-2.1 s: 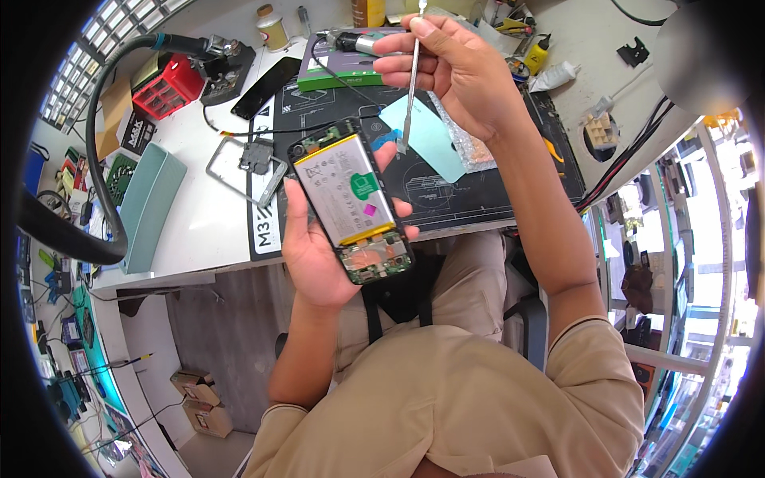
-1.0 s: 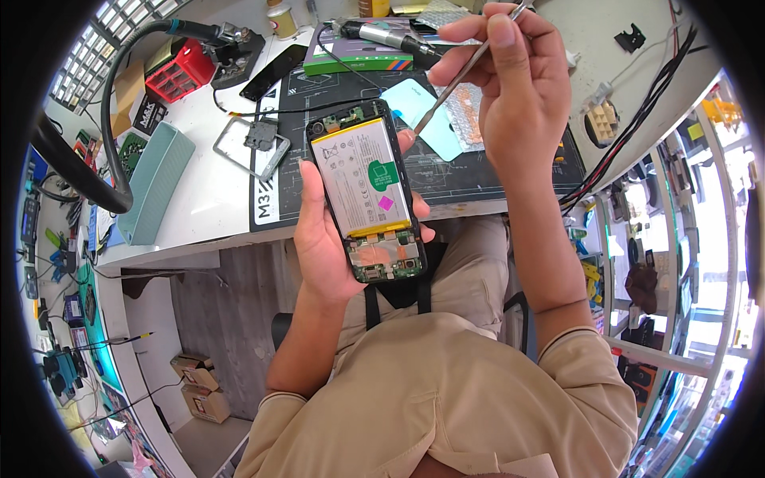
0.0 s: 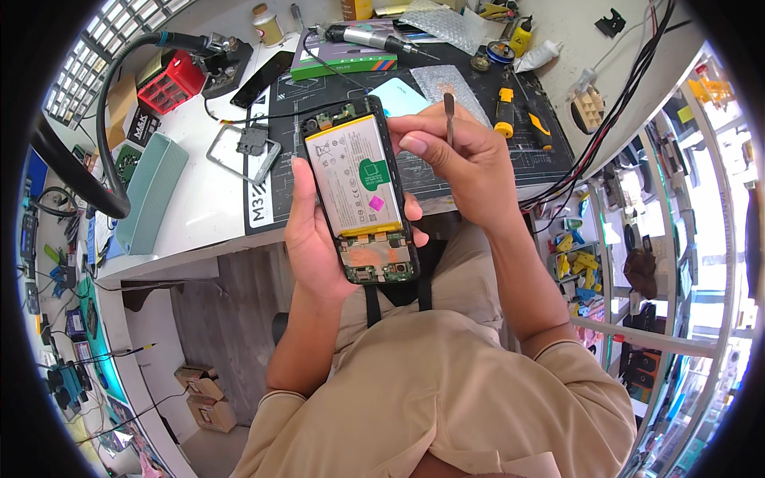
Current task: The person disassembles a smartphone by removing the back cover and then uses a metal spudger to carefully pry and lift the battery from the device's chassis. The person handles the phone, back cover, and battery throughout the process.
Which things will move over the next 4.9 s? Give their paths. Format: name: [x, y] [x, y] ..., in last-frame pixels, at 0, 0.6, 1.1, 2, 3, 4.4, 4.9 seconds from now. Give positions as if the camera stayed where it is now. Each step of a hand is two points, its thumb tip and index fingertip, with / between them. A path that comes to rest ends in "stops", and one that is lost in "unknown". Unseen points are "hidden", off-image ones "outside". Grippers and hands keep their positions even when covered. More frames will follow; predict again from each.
opened smartphone with battery: [359, 191] [411, 179] [447, 173] [405, 162] [322, 191] [242, 239] [262, 231]
metal spudger: [451, 127] [549, 193] [543, 239] [484, 220] [349, 124] hidden [153, 360]
green battery pull tab: [373, 173] [431, 164] [466, 158] [421, 145] hidden [251, 232] [264, 213]
left hand: [288, 166]/[382, 133] [350, 138]/[431, 122] [395, 126]/[470, 125] [344, 128]/[422, 111] [274, 178]/[340, 150] [213, 266]/[243, 210] [213, 240]/[262, 188]
right hand: [402, 142]/[393, 128] [525, 181]/[513, 164] [519, 224]/[515, 234] [469, 223]/[473, 219] [304, 188]/[299, 168] [149, 390]/[165, 398] [160, 385]/[190, 391]

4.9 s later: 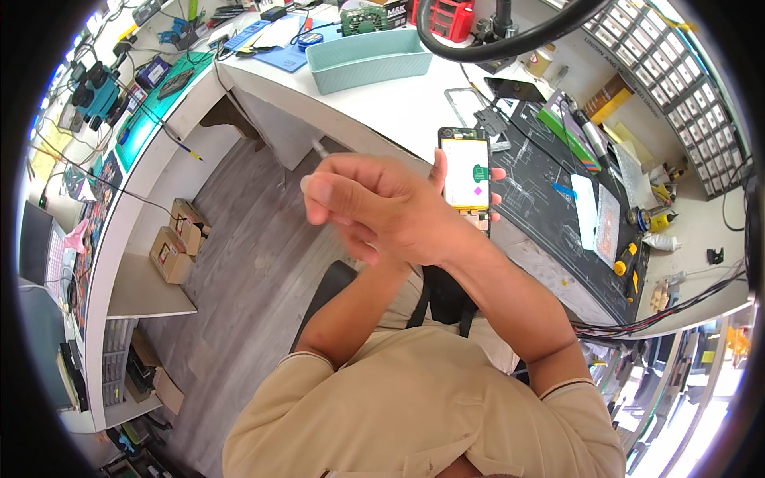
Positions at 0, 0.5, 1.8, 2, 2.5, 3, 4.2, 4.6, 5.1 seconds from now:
opened smartphone with battery: [464, 182] [478, 185] [544, 200] [539, 198] [531, 200] [540, 206] [546, 202] [553, 194] [546, 196]
metal spudger: [329, 157] [320, 165] [605, 245] [610, 227] [610, 221] [630, 231] [643, 244] [579, 255] [557, 257]
green battery pull tab: [480, 173] [494, 173] [556, 203] [551, 198] [545, 198] [553, 205] [561, 204] [569, 200] [560, 196]
left hand: [429, 146]/[487, 157] [439, 143]/[501, 156] [544, 175]/[547, 193] [533, 165]/[548, 189] [510, 152]/[549, 186] [512, 153]/[560, 190] [521, 151]/[561, 185] [535, 160]/[561, 187] [519, 155]/[560, 183]
right hand: [307, 183]/[317, 223] [319, 192]/[319, 229] [593, 211]/[586, 200] [594, 206]/[582, 197] [591, 199]/[574, 194] [617, 212]/[598, 203] [621, 224]/[604, 211] [554, 223]/[578, 194] [555, 218]/[570, 197]

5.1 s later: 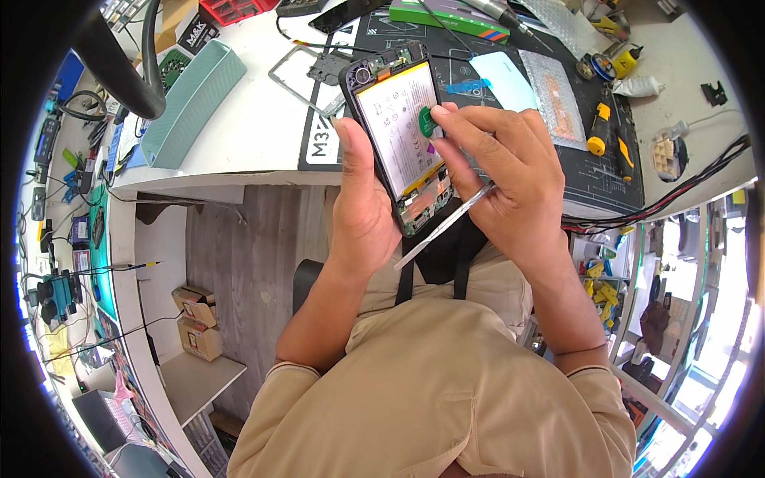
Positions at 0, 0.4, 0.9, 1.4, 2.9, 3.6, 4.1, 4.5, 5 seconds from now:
opened smartphone with battery: [402, 136] [405, 137] [405, 135] [405, 135] [397, 128] [384, 122] [399, 114] [412, 124] [436, 140]
metal spudger: [469, 206] [478, 214] [460, 201] [459, 193] [476, 207] [450, 189] [444, 179] [452, 167] [494, 173]
green battery pull tab: [427, 121] [433, 120] [423, 114] [423, 110] [424, 100] [412, 97] [417, 101] [430, 102] [452, 114]
left hand: [314, 123]/[424, 97] [319, 114]/[425, 88] [327, 104]/[422, 91] [316, 98]/[424, 82] [292, 104]/[425, 71] [291, 112]/[416, 74] [342, 106]/[419, 81] [354, 110]/[435, 88] [374, 113]/[468, 96]
right hand: [445, 147]/[442, 114] [452, 152]/[452, 122] [443, 141]/[436, 118] [441, 133]/[433, 109] [454, 135]/[441, 106] [433, 119]/[433, 108] [427, 132]/[430, 102] [441, 122]/[448, 110] [457, 133]/[464, 111]

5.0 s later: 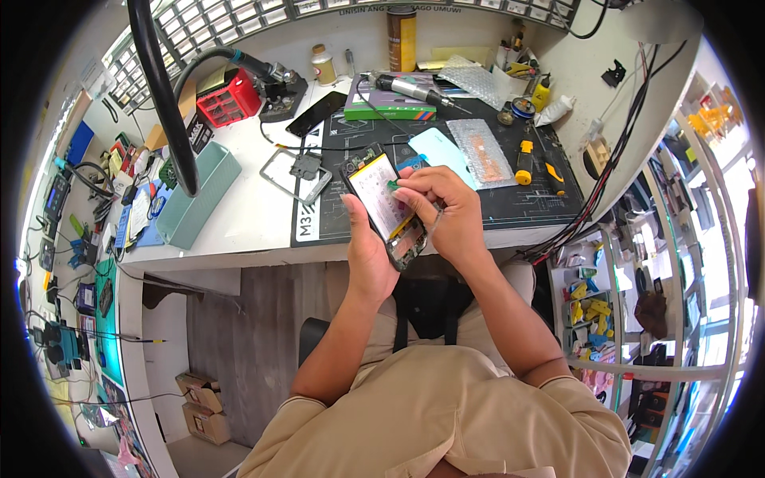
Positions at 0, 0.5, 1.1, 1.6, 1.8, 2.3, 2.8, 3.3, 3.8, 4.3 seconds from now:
opened smartphone with battery: [385, 206] [399, 192] [398, 157] [397, 166] [396, 162] [373, 153] [377, 158] [374, 154] [372, 153] [350, 151]
metal spudger: [435, 221] [438, 215] [424, 170] [430, 172] [429, 173] [403, 173] [449, 113] [412, 160] [422, 164] [505, 119]
green battery pull tab: [393, 185] [413, 175] [399, 134] [399, 139] [395, 141] hidden hidden hidden hidden [483, 76]
left hand: [338, 193]/[404, 169] [358, 189]/[408, 163] [386, 142]/[387, 124] [390, 159]/[387, 127] [386, 154]/[379, 123] [358, 141]/[358, 118] [368, 151]/[360, 124] [361, 144]/[352, 118] [360, 146]/[343, 119] [334, 147]/[316, 122]
right hand: [401, 198]/[403, 181] [419, 183]/[424, 176] [407, 139]/[412, 131] [406, 142]/[411, 136] [401, 146]/[402, 133] [382, 149]/[380, 129] [416, 98]/[417, 93] [384, 145]/[376, 123] [393, 123]/[399, 119] [467, 80]/[460, 79]

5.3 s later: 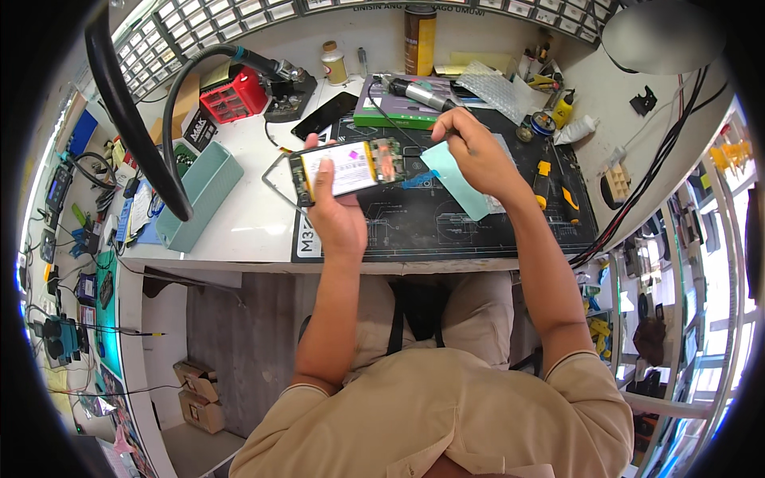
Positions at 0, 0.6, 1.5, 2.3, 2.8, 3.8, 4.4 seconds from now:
opened smartphone with battery: [347, 170] [367, 169] [398, 170] [413, 167] [500, 173] [505, 152] [480, 162]
metal spudger: [463, 140] [545, 107] [537, 103] [527, 103] [535, 98] [540, 105] [548, 123]
green battery pull tab: hidden hidden [510, 112] [509, 111] [512, 112] [517, 115] [528, 129]
left hand: [320, 163]/[311, 139] [339, 156]/[336, 129] [373, 153]/[375, 127] [387, 149]/[391, 125] [511, 152]/[515, 131] [508, 121]/[514, 101] [476, 134]/[481, 104]
right hand: [440, 138]/[435, 137] [522, 100]/[515, 111] [518, 97]/[506, 105] [526, 98]/[505, 94] [544, 93]/[521, 86] [528, 109]/[519, 101] [528, 124]/[526, 119]

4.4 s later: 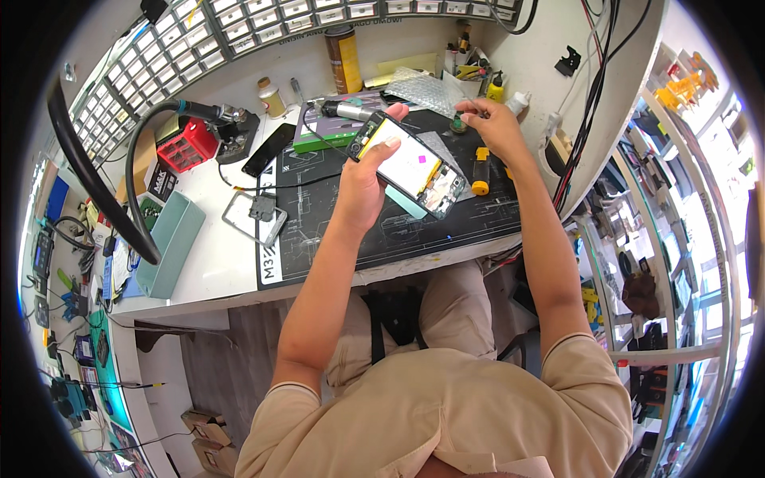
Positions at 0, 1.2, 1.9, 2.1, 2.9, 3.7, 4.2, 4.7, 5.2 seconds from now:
opened smartphone with battery: [406, 164] [326, 210] [329, 209] [330, 212] [344, 216] [346, 211] [340, 207] [337, 203] [331, 188]
metal spudger: [476, 110] [390, 198] [360, 218] [358, 219] [401, 206] [390, 229] [394, 210] [400, 206] [362, 214]
left hand: [394, 139]/[398, 110] [308, 199]/[311, 159] [312, 197]/[316, 157] [313, 200]/[317, 162] [324, 197]/[330, 153] [330, 201]/[327, 155] [322, 192]/[319, 145] [313, 194]/[316, 142] [319, 183]/[322, 142]
right hand: [456, 116]/[455, 112] [337, 183]/[321, 154] [325, 178]/[334, 169] [326, 180]/[335, 171] [346, 201]/[339, 176] [346, 184]/[350, 172] [339, 183]/[338, 164] [338, 180]/[333, 162] [338, 172]/[334, 156]

